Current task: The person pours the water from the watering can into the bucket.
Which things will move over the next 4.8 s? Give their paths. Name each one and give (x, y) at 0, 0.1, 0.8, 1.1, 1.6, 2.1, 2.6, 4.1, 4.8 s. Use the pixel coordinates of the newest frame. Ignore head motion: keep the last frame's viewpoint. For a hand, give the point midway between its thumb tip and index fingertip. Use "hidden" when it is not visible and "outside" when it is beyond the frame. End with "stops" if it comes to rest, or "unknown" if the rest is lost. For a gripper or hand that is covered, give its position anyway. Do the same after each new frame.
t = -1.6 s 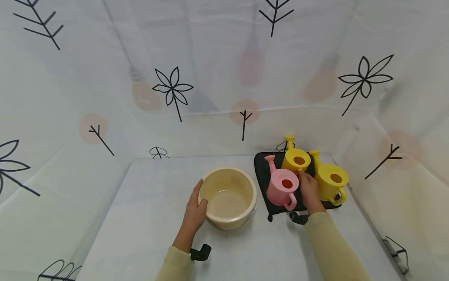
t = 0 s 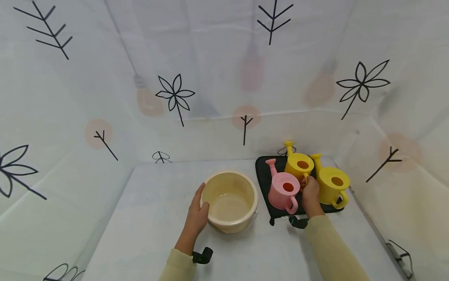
yellow watering can: (299, 167) (299, 167) (304, 164) (308, 160) (305, 158) (295, 161) (285, 168) (270, 183) (269, 186)
right hand: (314, 178) (315, 178) (323, 176) (328, 173) (333, 168) (327, 167) (317, 166) (297, 173) (290, 174)

